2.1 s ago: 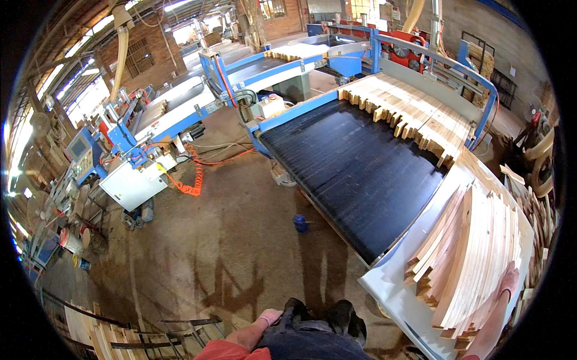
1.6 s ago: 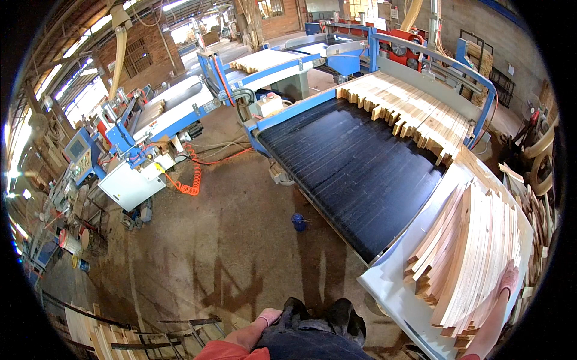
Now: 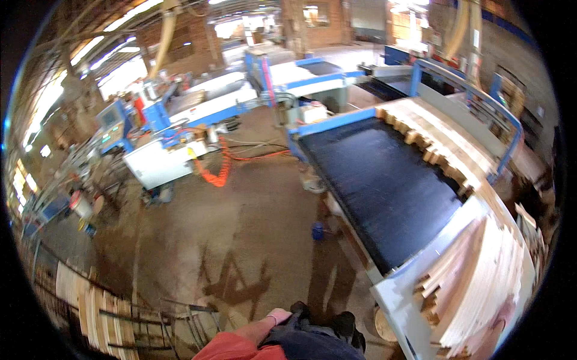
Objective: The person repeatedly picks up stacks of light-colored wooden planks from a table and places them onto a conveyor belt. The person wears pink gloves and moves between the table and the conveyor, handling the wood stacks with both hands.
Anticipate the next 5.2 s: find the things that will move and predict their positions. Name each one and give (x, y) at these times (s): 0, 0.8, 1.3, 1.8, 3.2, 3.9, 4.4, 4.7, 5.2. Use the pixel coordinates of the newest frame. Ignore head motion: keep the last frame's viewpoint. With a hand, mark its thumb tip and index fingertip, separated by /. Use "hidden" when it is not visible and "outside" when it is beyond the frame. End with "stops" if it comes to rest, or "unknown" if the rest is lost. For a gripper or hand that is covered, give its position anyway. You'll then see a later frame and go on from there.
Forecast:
medium bundle of pale wooden planks: (482, 283) (482, 283) (477, 287) (477, 286) (416, 206) (356, 145) (356, 140) stops
wide bundle of pale wooden planks: (448, 274) (448, 274) (448, 274) (448, 274) (448, 274) (448, 274) (448, 274) (448, 274) (469, 277)
left hand: (292, 316)/(288, 317) (393, 253)/(401, 247) (458, 295)/(456, 269) (454, 295)/(451, 268) (386, 184)/(392, 174) (340, 141)/(341, 125) (388, 194)/(398, 187) (420, 248)/(428, 232) (440, 267)/(441, 237)
right hand: (513, 304)/(516, 301) (510, 292)/(507, 303) (508, 293)/(508, 301) (507, 292)/(505, 302) (447, 226)/(447, 247) (371, 156)/(371, 172) (420, 193)/(417, 198) (497, 304)/(503, 317) (496, 329)/(484, 344)

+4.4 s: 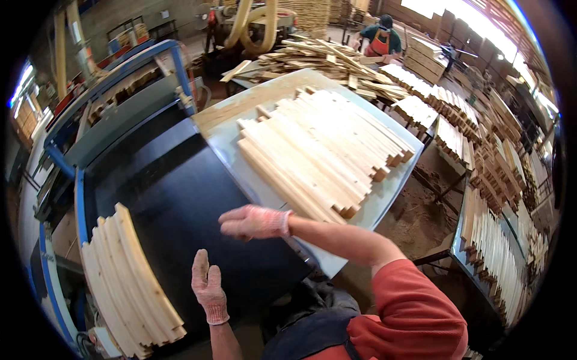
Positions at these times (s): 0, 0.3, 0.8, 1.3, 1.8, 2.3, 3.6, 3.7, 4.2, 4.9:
wide bundle of pale wooden planks: (320, 148) (320, 148) (315, 153) (249, 206) (217, 233) (210, 237) (169, 139) stops
small bunch of pale wooden planks: hidden hidden (358, 125) (312, 167) (285, 196) (298, 192) (305, 180) (309, 180) stops
left hand: (214, 268)/(200, 252) (282, 223)/(258, 210) (307, 196)/(268, 192) (212, 265)/(176, 255) (170, 285)/(142, 284) (280, 229)/(255, 214) (109, 346)/(91, 344) (108, 348)/(91, 346) (260, 333)/(261, 317) (367, 301)/(362, 293)
right hand: (224, 228)/(221, 227) (353, 123)/(365, 113) (364, 117)/(372, 127) (318, 172)/(325, 169) (267, 203)/(271, 164) (289, 190)/(288, 164) (281, 194)/(281, 182) (295, 189)/(292, 174) (306, 247)/(306, 231) (373, 328)/(373, 327)

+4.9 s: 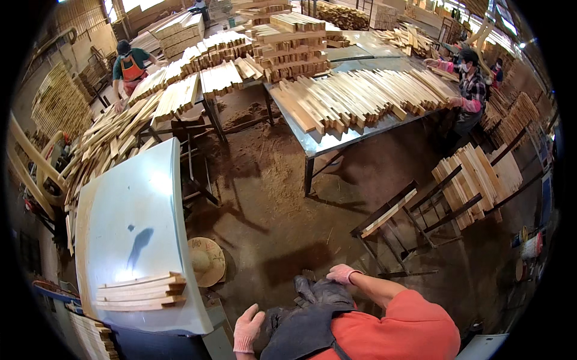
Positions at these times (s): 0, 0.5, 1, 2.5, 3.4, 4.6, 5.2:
small bunch of pale wooden planks: (140, 292) (140, 292) (140, 292) (140, 292) (140, 292) (140, 292) (139, 315)
large bundle of uneven wooden planks: (317, 102) (317, 102) (317, 102) (313, 102) (303, 121) (155, 194) (141, 224)
left hand: (265, 314)/(260, 306) (287, 241)/(280, 240) (258, 196)/(255, 199) (268, 120)/(268, 127) (272, 143)/(277, 149) (143, 252)/(152, 253) (118, 275)/(113, 298)
right hand: (331, 282)/(332, 278) (342, 243)/(345, 243) (336, 206)/(339, 202) (354, 116)/(354, 114) (345, 121)/(343, 126) (161, 148)/(161, 155) (135, 170)/(136, 175)

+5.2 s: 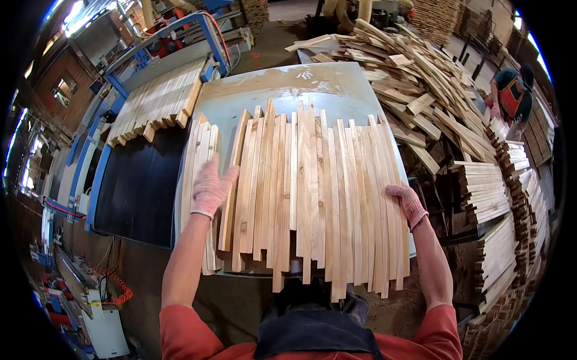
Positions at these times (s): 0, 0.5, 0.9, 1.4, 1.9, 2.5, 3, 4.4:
small bunch of pale wooden planks: (198, 189) (191, 183) (186, 186) (184, 192) (186, 187) stops
large bundle of uneven wooden planks: (314, 196) (281, 187) (281, 183) (275, 184) (280, 177) stops
left hand: (235, 171)/(211, 157) (198, 179)/(172, 179) (194, 181)/(180, 172) (196, 190)/(190, 179) (195, 180)/(184, 176) (196, 177)/(179, 171) (196, 177)/(179, 171) (207, 178)/(186, 174)
right hand: (389, 188)/(385, 182) (349, 171)/(346, 167) (349, 158)/(364, 166) (350, 158)/(377, 153) (342, 157)/(370, 156) (339, 158)/(362, 159) (339, 158)/(361, 160) (356, 155)/(377, 153)

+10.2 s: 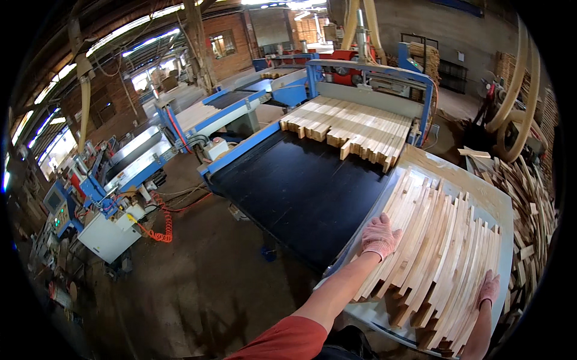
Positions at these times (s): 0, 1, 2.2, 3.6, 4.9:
left hand: (399, 231)/(381, 214) (400, 230)/(382, 213) (412, 231)/(392, 209) (397, 235)/(381, 214) (391, 233)/(379, 214)
right hand: (491, 271)/(499, 276) (492, 272)/(501, 275) (484, 261)/(492, 257) (493, 272)/(500, 278) (490, 272)/(497, 278)

